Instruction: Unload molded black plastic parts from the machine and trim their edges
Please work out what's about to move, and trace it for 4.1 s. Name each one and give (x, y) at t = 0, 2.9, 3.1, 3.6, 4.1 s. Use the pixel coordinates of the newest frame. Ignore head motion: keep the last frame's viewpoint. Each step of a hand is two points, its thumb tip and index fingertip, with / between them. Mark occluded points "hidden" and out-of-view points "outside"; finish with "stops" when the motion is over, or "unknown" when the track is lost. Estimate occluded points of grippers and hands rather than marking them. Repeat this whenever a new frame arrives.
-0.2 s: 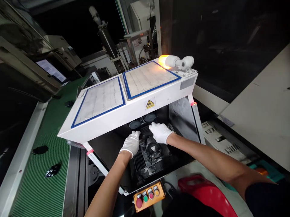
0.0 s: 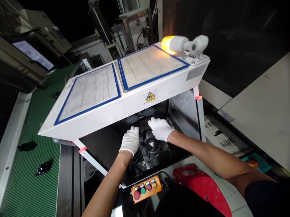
right hand: (153, 131)/(152, 126) outside outside outside outside

